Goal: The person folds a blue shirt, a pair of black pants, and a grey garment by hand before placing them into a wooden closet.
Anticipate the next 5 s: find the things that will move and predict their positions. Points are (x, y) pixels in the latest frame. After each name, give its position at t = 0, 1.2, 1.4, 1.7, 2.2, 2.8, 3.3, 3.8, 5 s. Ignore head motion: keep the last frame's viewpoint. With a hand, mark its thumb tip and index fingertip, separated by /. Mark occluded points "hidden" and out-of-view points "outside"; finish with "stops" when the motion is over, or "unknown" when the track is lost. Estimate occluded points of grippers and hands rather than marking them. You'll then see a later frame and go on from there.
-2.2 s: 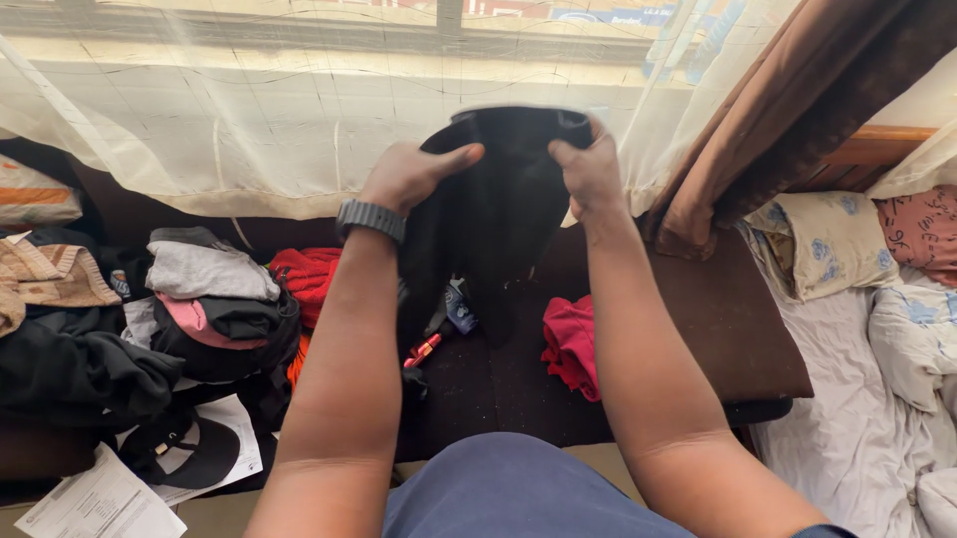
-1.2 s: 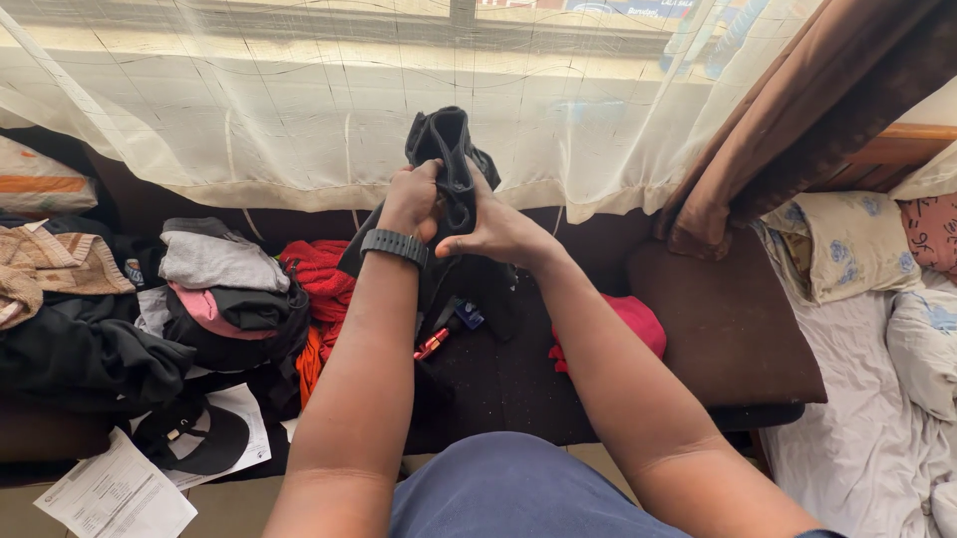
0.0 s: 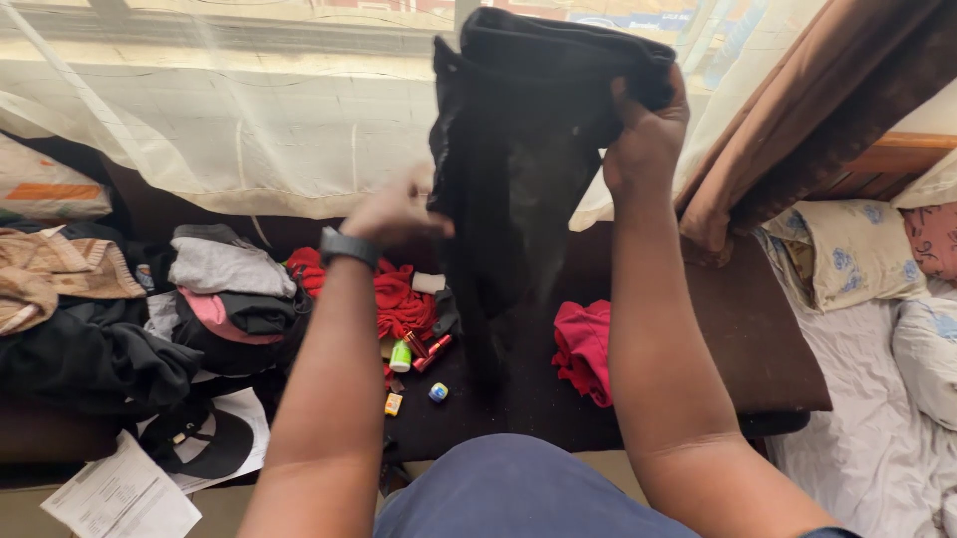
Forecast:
black pants: (516, 172) (499, 182) (461, 229) (470, 246) (463, 260) (475, 252) (461, 259) (479, 269) (478, 280)
left hand: (451, 221)/(434, 168) (457, 198)/(460, 195) (452, 168)/(433, 197) (436, 178)/(411, 200) (397, 177)/(368, 171) (409, 193)/(422, 184) (395, 197)/(400, 172) (413, 256)/(449, 262) (435, 242)/(451, 251)
right hand: (608, 81)/(632, 48) (556, 183)/(547, 172) (517, 235)/(509, 234) (537, 204)/(526, 200) (522, 198)/(537, 172) (541, 193)/(545, 175) (542, 194)/(544, 180) (550, 197)/(547, 197) (549, 225)/(541, 231)

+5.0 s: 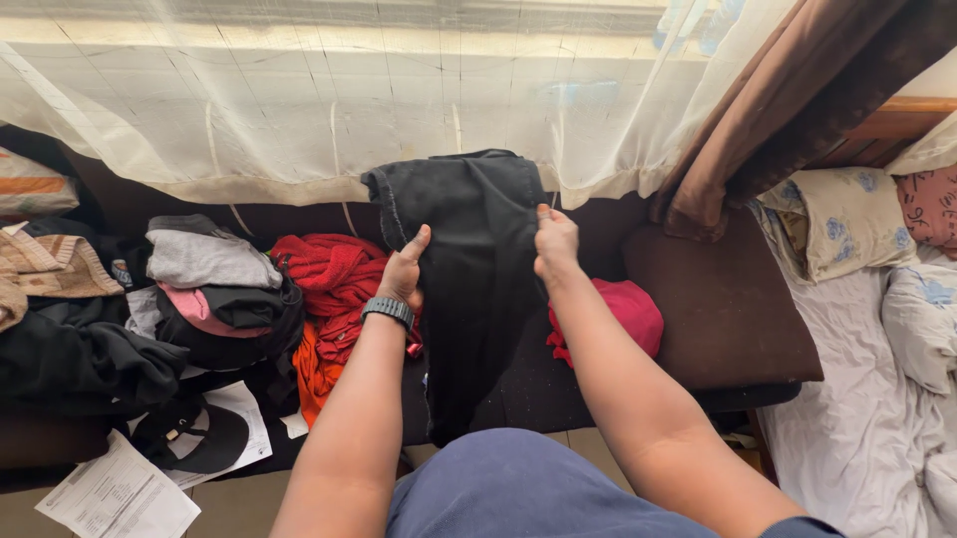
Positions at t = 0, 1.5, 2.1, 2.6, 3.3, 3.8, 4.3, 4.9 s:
black pants: (471, 262) (452, 274) (469, 294) (510, 271) (502, 255) (469, 255) (441, 245) (441, 295)
left hand: (424, 224)/(442, 232) (379, 211)/(408, 218) (434, 222)/(375, 216) (487, 271)/(483, 204) (521, 271)/(511, 218) (455, 229)/(447, 222) (416, 223)/(455, 221) (374, 203)/(439, 201)
right hand: (543, 202)/(535, 208) (522, 256)/(522, 262) (519, 234)/(501, 237) (522, 212)/(505, 219) (533, 242)/(494, 242) (492, 219)/(454, 226) (470, 199)/(522, 160) (491, 220)/(467, 227)

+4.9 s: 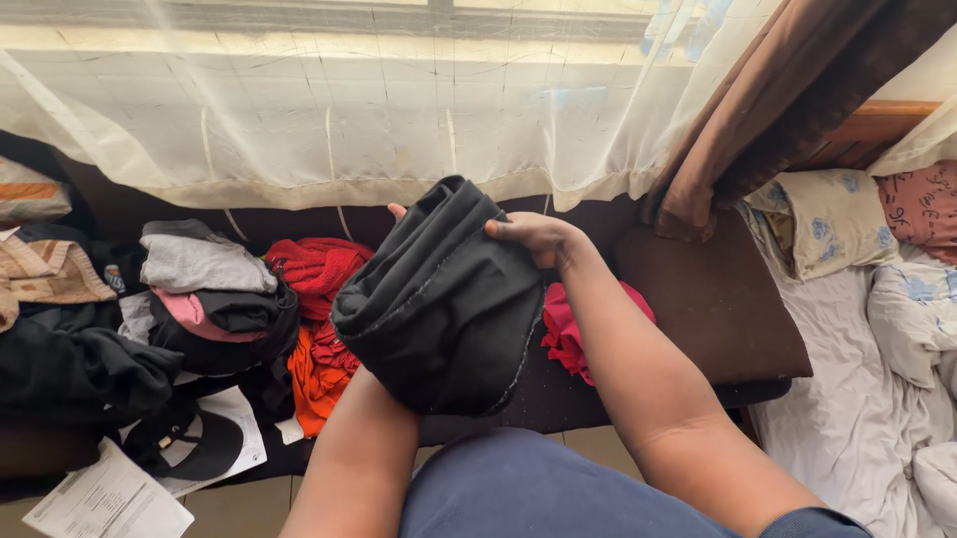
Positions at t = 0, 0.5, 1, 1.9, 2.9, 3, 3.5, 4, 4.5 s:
black pants: (441, 299) (445, 248) (465, 255) (474, 253) (520, 194) (525, 196) (561, 192) (539, 191) (552, 204)
left hand: (374, 211)/(437, 208) (341, 217)/(399, 216) (416, 211)/(458, 222) (420, 243)/(438, 236) (425, 185)/(428, 205) (408, 198)/(470, 214) (493, 179)/(511, 199) (491, 192)/(472, 179) (506, 199)/(503, 182)
right hand: (489, 225)/(465, 233) (497, 215)/(503, 201) (478, 230)/(466, 220) (540, 218)/(497, 235) (564, 202)/(542, 191) (568, 203)/(547, 190) (576, 228)/(561, 211) (654, 207)/(598, 206) (612, 207)/(589, 207)

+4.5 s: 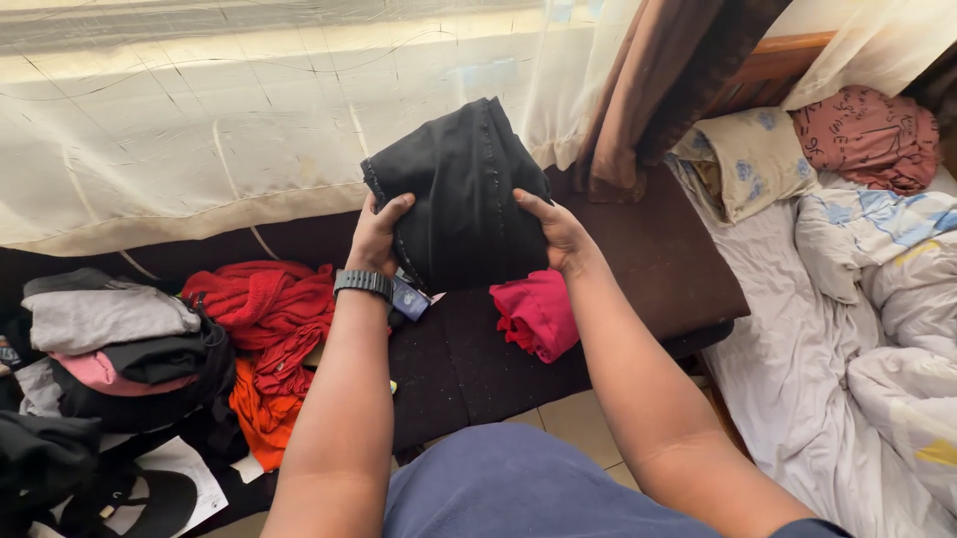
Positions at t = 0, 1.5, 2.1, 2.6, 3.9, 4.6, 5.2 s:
black pants: (461, 197) (443, 231) (455, 254) (469, 298) (461, 339) stops
left hand: (409, 199)/(406, 180) (398, 219)/(398, 204) (414, 241)/(406, 239) (427, 285)/(408, 285) (436, 338)/(404, 335) (351, 328)/(351, 330) (207, 357)/(209, 357)
right hand: (521, 192)/(502, 194) (483, 226)/(483, 219) (495, 241)/(495, 233) (501, 284)/(498, 272) (484, 337)/(504, 323) (396, 312)/(403, 301) (256, 328)/(262, 325)

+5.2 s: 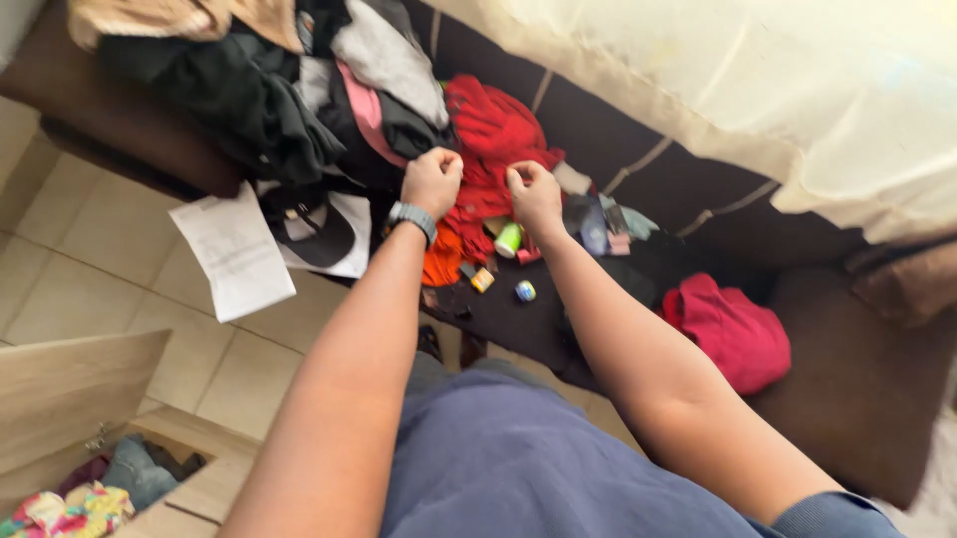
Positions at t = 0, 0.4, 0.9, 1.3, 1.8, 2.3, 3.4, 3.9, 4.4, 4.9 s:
grey shorts: (392, 60) (392, 60) (392, 60) (405, 57) (482, 47) (602, 134) (647, 220) (681, 225) (654, 248) (660, 253)
left hand: (460, 164)/(457, 164) (416, 115)/(416, 121) (393, 73)/(365, 41) (412, 76)/(403, 67) (520, 108)/(514, 106) (586, 96)/(592, 34) (633, 152)/(634, 125) (665, 125)/(647, 106) (659, 143)/(645, 138) (693, 188)/(670, 176)
right hand: (511, 172)/(512, 171) (462, 123)/(464, 125) (429, 83)/(431, 87) (442, 81)/(446, 89) (527, 70)/(528, 65) (646, 118)/(640, 85) (779, 225)/(789, 212) (777, 232)/(794, 245) (724, 233)/(727, 231) (694, 217)/(684, 219)

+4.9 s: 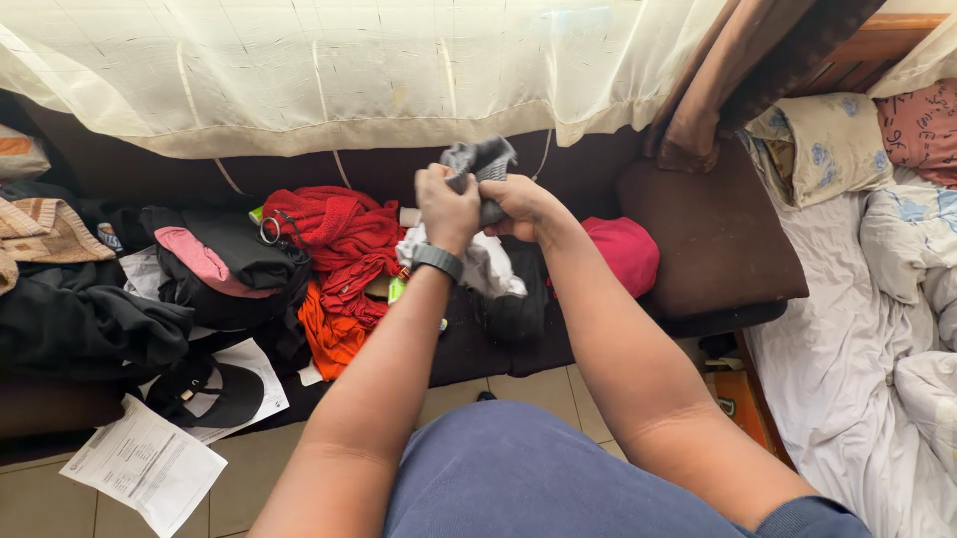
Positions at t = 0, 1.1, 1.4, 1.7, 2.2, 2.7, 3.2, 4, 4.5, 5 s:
grey shorts: (476, 232) (481, 220) (477, 204) (460, 205) (472, 217) (481, 205) (511, 241) (517, 260) (523, 243) (521, 215)
left hand: (464, 174)/(444, 175) (391, 202)/(406, 197) (395, 198)/(404, 193) (348, 178)/(359, 179) (418, 179)/(417, 174) (469, 190)/(432, 115) (506, 192)/(512, 187) (530, 201)/(496, 161) (504, 216)/(472, 197) (478, 185)/(503, 198)
right hand: (478, 193)/(477, 198) (529, 163)/(542, 148) (536, 164)/(543, 136) (562, 165)/(558, 140) (512, 168)/(514, 157) (502, 178)/(507, 141) (555, 159)/(579, 141) (524, 208)/(535, 201) (537, 180)/(549, 211) (559, 165)/(526, 175)

